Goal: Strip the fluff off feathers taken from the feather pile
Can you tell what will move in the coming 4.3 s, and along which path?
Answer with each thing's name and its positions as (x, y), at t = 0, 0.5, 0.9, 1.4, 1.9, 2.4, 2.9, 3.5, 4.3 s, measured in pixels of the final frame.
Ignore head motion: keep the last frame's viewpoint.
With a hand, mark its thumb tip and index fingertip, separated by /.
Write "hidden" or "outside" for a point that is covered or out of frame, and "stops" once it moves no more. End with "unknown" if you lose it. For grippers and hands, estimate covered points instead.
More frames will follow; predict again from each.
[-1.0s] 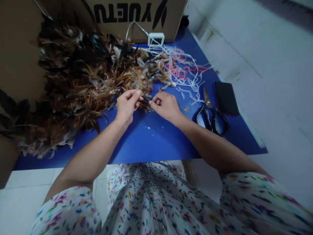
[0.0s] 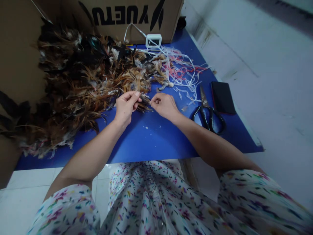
small bunch of brown feathers: (135, 86) (141, 88) (141, 87) (143, 88) (147, 94) (145, 92) (146, 93) (148, 92) (149, 94)
thin brown feather: (148, 101) (153, 90) (152, 92) (151, 96) (150, 99) (151, 98) (155, 97) (154, 97) (153, 95)
left hand: (143, 90)/(139, 96) (145, 92)/(142, 97) (145, 93)/(143, 98) (148, 95)/(144, 99) (151, 99)/(148, 102) (149, 96)/(146, 102) (150, 95)/(145, 101) (151, 96)/(146, 102) (152, 99)/(145, 103)
right hand: (152, 103)/(151, 105) (153, 98)/(154, 93) (151, 98)/(154, 97) (151, 99)/(153, 99) (147, 104)/(150, 104) (150, 95)/(154, 99) (152, 93)/(157, 97) (153, 93)/(157, 96) (150, 95)/(156, 97)

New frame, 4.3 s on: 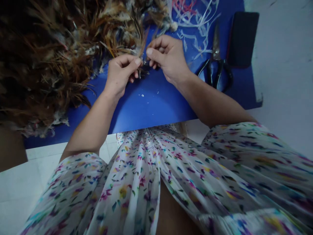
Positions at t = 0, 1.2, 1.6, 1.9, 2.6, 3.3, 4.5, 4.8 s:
small bunch of brown feathers: (140, 48) (128, 35) (140, 46) (143, 49) (144, 51) (144, 52) (145, 52) (147, 49)
thin brown feather: (146, 48) (154, 44) (151, 44) (147, 45) (149, 48) (147, 48) hidden hidden
left hand: (145, 55)/(137, 63) (130, 43)/(125, 51) (148, 58)/(142, 66) (149, 60)/(145, 68) (149, 62)/(145, 70) (150, 63)/(145, 72) (145, 63)/(142, 68) (144, 61)/(140, 66)
right hand: (142, 48)/(150, 51) (154, 42)/(158, 40) (150, 44)/(157, 36) (148, 50)/(155, 41) (150, 47)/(154, 43) (145, 57)/(152, 52) (146, 55)/(152, 47) (143, 61)/(147, 55)

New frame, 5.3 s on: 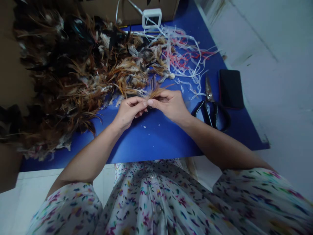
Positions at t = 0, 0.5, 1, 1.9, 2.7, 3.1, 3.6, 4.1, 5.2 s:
small bunch of brown feathers: (155, 94) (154, 95) (154, 95) (132, 87) (134, 86) (134, 85) (142, 89) (145, 92) (147, 93)
thin brown feather: hidden hidden hidden hidden (148, 98) (150, 89) (149, 95) (148, 96) (149, 92)
left hand: (150, 102)/(147, 106) (152, 103)/(149, 107) (152, 105)/(148, 107) (138, 90)/(135, 94) (138, 91)/(135, 94) (139, 92)/(135, 95) (147, 97)/(143, 100) (148, 99)/(145, 102) (150, 100)/(147, 104)
right hand: (146, 103)/(149, 103) (146, 102)/(150, 104) (146, 103)/(150, 104) (146, 111)/(147, 113) (148, 102)/(149, 96) (147, 97)/(151, 96) (150, 93)/(151, 93) (148, 95)/(150, 94) (148, 97)/(149, 97)

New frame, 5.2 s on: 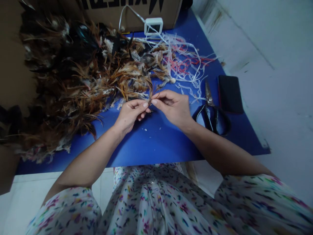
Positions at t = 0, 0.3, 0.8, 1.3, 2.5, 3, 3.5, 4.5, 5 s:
small bunch of brown feathers: (149, 96) (150, 96) (149, 94) (135, 88) (135, 88) (136, 89) (136, 89) (143, 93) (144, 94)
left hand: (152, 103)/(148, 107) (152, 103)/(148, 106) (151, 102)/(148, 106) (140, 91)/(137, 96) (140, 92)/(136, 96) (140, 93)/(137, 96) (140, 94)/(138, 97) (148, 99)/(144, 104) (147, 100)/(144, 105)
right hand: (150, 100)/(151, 100) (150, 100)/(150, 101) (151, 98)/(153, 97) (152, 109)/(151, 111) (158, 97)/(156, 99) (157, 101)/(153, 97) (158, 100)/(153, 90) (156, 95)/(156, 93) (149, 104)/(150, 103)

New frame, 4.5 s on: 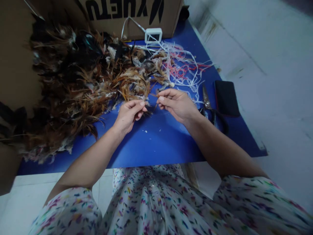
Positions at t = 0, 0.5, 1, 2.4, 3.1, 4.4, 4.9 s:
small bunch of brown feathers: (144, 96) (145, 97) (145, 96) (148, 98) (147, 98) (151, 100) (151, 99)
thin brown feather: (155, 96) (150, 105) (151, 103) (153, 98) (157, 101) (153, 100) hidden
left hand: (148, 102)/(144, 106) (148, 103)/(145, 107) (149, 103)/(146, 107) (150, 105)/(148, 108) (150, 104)/(147, 107) (153, 106)/(150, 110) (153, 106)/(150, 111)
right hand: (156, 98)/(156, 96) (150, 106)/(150, 105) (151, 103)/(155, 104) (151, 104)/(157, 103) (154, 99)/(161, 99) (151, 105)/(153, 105) (150, 106)/(153, 106)

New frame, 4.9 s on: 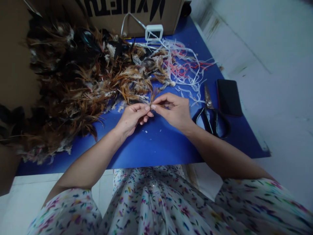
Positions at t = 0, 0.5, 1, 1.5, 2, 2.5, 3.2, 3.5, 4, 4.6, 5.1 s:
small bunch of brown feathers: (152, 99) (148, 96) (141, 92) (141, 93) (141, 93) (143, 94) (148, 96) (150, 97) stops
thin brown feather: hidden hidden hidden hidden (156, 100) (162, 108) (153, 101) (153, 99) (152, 99) hidden hidden
left hand: (154, 106)/(151, 111) (150, 102)/(145, 107) (144, 97)/(141, 101) (144, 97)/(142, 102) (145, 98)/(142, 102) (146, 100)/(144, 104) (150, 102)/(147, 108) (152, 104)/(148, 109) (153, 104)/(149, 109) (154, 105)/(150, 109) (152, 103)/(147, 107)
right hand: (150, 106)/(153, 105) (160, 98)/(160, 98) (155, 106)/(149, 105) (150, 104)/(149, 107) (157, 99)/(156, 99) (155, 100)/(154, 98) (153, 102)/(154, 100) (151, 103)/(153, 101) (152, 102)/(152, 102) (152, 104)/(151, 104) (158, 94)/(159, 92)

